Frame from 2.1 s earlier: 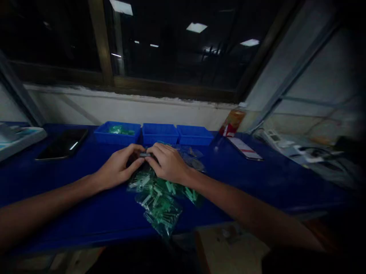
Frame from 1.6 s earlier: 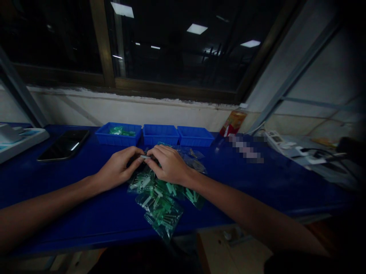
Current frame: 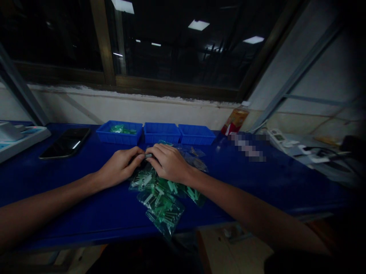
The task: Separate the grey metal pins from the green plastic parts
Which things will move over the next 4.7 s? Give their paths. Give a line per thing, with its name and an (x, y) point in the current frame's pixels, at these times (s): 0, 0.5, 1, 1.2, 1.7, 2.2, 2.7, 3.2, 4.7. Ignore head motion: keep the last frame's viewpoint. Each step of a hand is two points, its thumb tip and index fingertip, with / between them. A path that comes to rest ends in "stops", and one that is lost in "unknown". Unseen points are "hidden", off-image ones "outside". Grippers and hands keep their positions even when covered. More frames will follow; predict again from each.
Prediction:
left hand: (145, 157)/(143, 162) (145, 157)/(144, 161) (145, 158)/(146, 154) (144, 156)/(145, 153) (145, 160)/(146, 152) (145, 157)/(146, 157) (144, 157)/(145, 154) (145, 159)/(146, 150) (144, 155)/(144, 158)

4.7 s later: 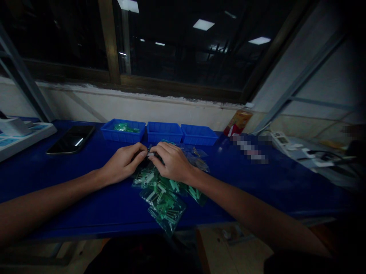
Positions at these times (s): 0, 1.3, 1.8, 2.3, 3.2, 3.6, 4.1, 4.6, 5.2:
small grey metal pin: (150, 155) (150, 153) (149, 152) (149, 152) (168, 133) (176, 131) hidden hidden hidden
left hand: (147, 153)/(146, 156) (147, 154)/(147, 154) (147, 156)/(148, 153) (148, 156)/(148, 149) (149, 160)/(152, 150) (145, 159)/(150, 159) (140, 157)/(140, 155) (141, 150)/(141, 150) (147, 149)/(141, 161)
right hand: (151, 157)/(151, 155) (149, 159)/(151, 153) (152, 154)/(154, 156) (152, 155)/(153, 155) (169, 136)/(168, 132) (176, 132)/(177, 130) (175, 132)/(177, 131) (175, 134)/(176, 134) (149, 158)/(152, 154)

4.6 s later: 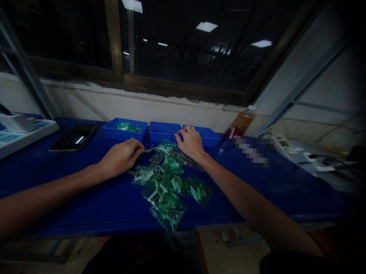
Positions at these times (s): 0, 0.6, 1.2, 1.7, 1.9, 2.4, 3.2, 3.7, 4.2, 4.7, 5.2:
left hand: (143, 150)/(143, 150) (149, 149)/(143, 161) (150, 156)/(149, 154) (149, 153)/(147, 157) (151, 159)/(150, 152) (150, 154)/(147, 159) (150, 155)/(148, 158) (149, 154)/(150, 156) (150, 155)/(150, 148) (148, 153)/(146, 159) (150, 157)/(151, 151)
right hand: (177, 134)/(178, 135) (152, 158)/(154, 154) (154, 153)/(156, 155) (153, 156)/(154, 155) (153, 154)/(155, 155) (153, 158)/(153, 155) (153, 159)/(152, 154) (152, 157)/(153, 154) (154, 155)/(155, 157) (152, 159)/(152, 154) (154, 153)/(155, 156)

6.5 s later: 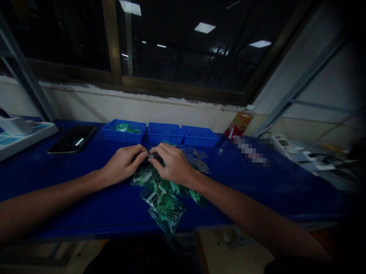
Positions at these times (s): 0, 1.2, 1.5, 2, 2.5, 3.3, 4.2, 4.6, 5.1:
small grey metal pin: (151, 156) (150, 152) (151, 154) (170, 135) hidden hidden hidden hidden hidden
small grey metal pin: hidden hidden hidden (129, 174) (129, 174) (131, 162) (147, 160) stops
left hand: (148, 154)/(146, 158) (148, 156)/(149, 151) (147, 154)/(147, 155) (142, 151)/(144, 145) (137, 165)/(139, 161) (133, 159)/(133, 158) (145, 159)/(143, 164) (145, 160)/(147, 156) (145, 155)/(143, 160)
right hand: (150, 159)/(151, 156) (152, 155)/(153, 156) (150, 158)/(151, 152) (171, 138)/(171, 135) (180, 132)/(181, 133) (158, 150)/(159, 147) (149, 163)/(151, 160) (150, 159)/(156, 160) (149, 160)/(150, 157)

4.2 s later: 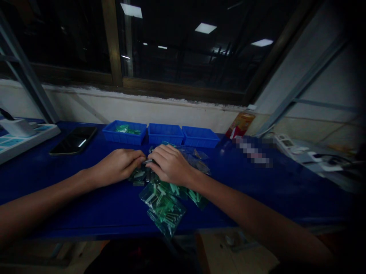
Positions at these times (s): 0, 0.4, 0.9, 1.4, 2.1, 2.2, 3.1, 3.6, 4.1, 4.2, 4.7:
left hand: (144, 160)/(143, 165) (145, 161)/(147, 157) (144, 156)/(142, 161) (146, 160)/(146, 158) (146, 162)/(148, 155) (146, 162)/(148, 156) (146, 161)/(148, 157) (146, 160)/(148, 153) (146, 159)/(146, 157) stops

